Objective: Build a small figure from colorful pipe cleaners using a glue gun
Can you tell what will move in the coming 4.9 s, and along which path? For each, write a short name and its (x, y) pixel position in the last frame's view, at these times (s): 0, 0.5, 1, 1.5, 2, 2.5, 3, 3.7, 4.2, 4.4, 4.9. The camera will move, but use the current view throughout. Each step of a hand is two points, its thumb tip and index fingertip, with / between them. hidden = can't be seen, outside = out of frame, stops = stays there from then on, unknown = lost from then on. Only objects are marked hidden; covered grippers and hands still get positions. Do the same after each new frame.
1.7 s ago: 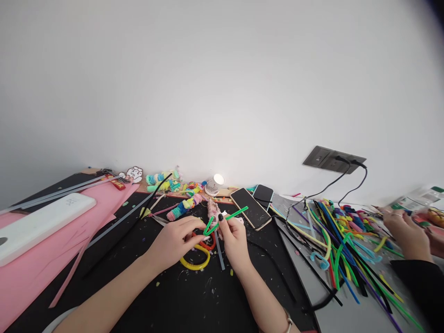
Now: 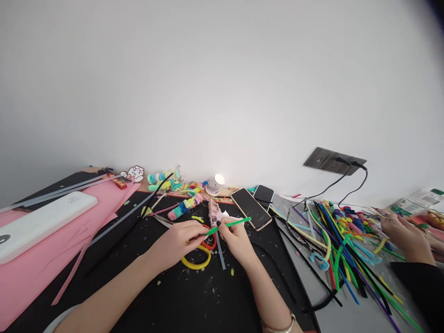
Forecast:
left hand: (204, 232)/(211, 236) (204, 226)/(206, 229) (202, 230)/(207, 231) (202, 229)/(206, 233) (201, 227)/(206, 229) (199, 225)/(207, 232) (200, 225)/(206, 232) (200, 226)/(205, 230) (200, 226)/(205, 231) (199, 225)/(204, 232) (203, 229)/(209, 226)

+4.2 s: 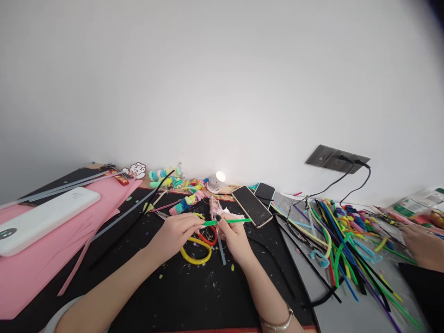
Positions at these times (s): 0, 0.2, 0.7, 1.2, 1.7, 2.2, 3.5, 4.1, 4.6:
left hand: (200, 222)/(206, 227) (200, 221)/(205, 228) (204, 225)/(210, 222) (203, 224)/(208, 225) (204, 225)/(208, 226) (204, 224)/(207, 227) (200, 221)/(203, 226) (206, 228)/(209, 218) (196, 211)/(192, 222)

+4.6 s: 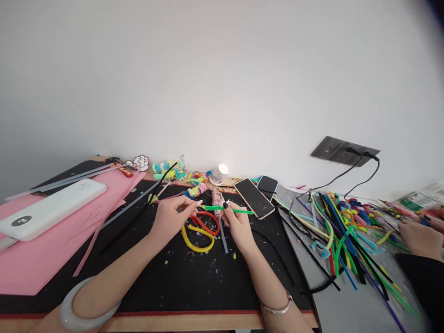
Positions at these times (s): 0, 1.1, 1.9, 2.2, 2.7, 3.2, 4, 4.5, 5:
green pipe cleaner: (228, 210) (226, 211) (226, 212) (229, 210) (241, 206) (235, 207) (232, 208) (225, 213) (222, 217)
left hand: (199, 202)/(195, 213) (191, 190)/(201, 195) (211, 214)/(205, 222) (212, 215)/(204, 224) (198, 197)/(193, 204) (199, 196)/(206, 206) (205, 208)/(192, 205) (205, 209)/(209, 208) (206, 216)/(209, 222)
right hand: (225, 203)/(223, 217) (223, 205)/(221, 219) (223, 207)/(220, 221) (226, 203)/(224, 219) (237, 199)/(233, 211) (231, 200)/(229, 214) (229, 202)/(227, 216) (222, 208)/(221, 221) (215, 214)/(219, 228)

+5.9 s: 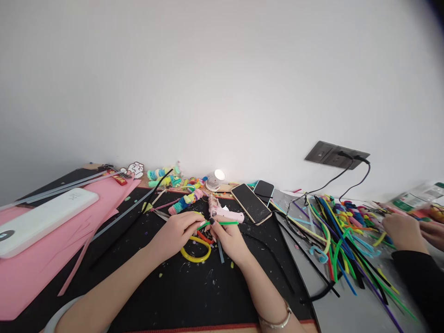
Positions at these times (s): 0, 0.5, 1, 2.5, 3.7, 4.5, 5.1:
green pipe cleaner: (219, 223) (222, 221) (223, 218) (220, 214) (197, 188) (201, 192) (202, 194)
left hand: (201, 221)/(205, 226) (203, 215)/(201, 233) (207, 228)/(209, 225) (207, 223)/(208, 223) (191, 203)/(189, 201) (193, 205)/(188, 206) (192, 205)/(188, 208)
right hand: (211, 220)/(210, 232) (214, 218)/(214, 230) (214, 217)/(216, 227) (216, 215)/(219, 223) (228, 216)/(226, 206) (219, 218)/(218, 220) (219, 218)/(223, 226)

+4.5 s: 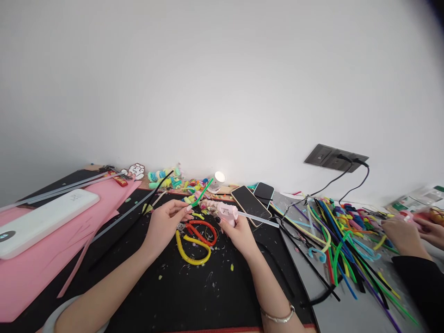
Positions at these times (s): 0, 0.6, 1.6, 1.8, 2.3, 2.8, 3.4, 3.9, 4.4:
green pipe cleaner: (201, 194) (203, 195) (205, 194) (211, 201) (222, 217) (220, 218) stops
pink glue gun: (225, 212) (225, 212) (218, 214) (216, 214) (216, 209) stops
left hand: (193, 206)/(188, 208) (192, 207)/(188, 209) (195, 207)/(191, 209) (200, 213)/(197, 215) (206, 222)/(201, 225) (202, 213)/(199, 216) (200, 221)/(204, 221) (200, 221)/(204, 222) (200, 222)/(204, 226)
right hand: (219, 220)/(218, 222) (219, 220)/(223, 228) (225, 225)/(222, 212) (227, 220)/(225, 206) (222, 214)/(223, 217) (220, 214)/(223, 225) stops

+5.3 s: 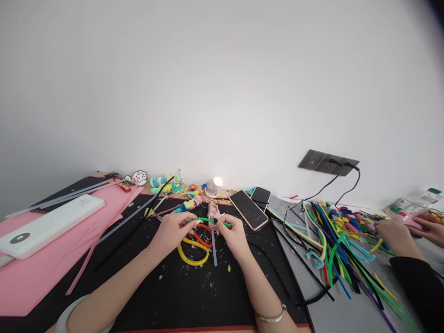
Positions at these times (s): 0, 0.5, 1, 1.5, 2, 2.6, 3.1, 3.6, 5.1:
left hand: (198, 221)/(198, 223) (197, 221)/(196, 225) (197, 219)/(194, 223) (197, 220)/(191, 226) (197, 220)/(191, 226) (196, 221)/(187, 230) (197, 221)/(187, 231) (198, 222)/(191, 232) (201, 222)/(197, 232)
right hand: (217, 221)/(219, 231) (215, 223)/(215, 232) (214, 226)/(210, 231) (214, 226)/(210, 230) (215, 227)/(210, 231) (215, 226)/(210, 231) (215, 226)/(210, 231) (215, 226)/(210, 231) (217, 222)/(211, 227)

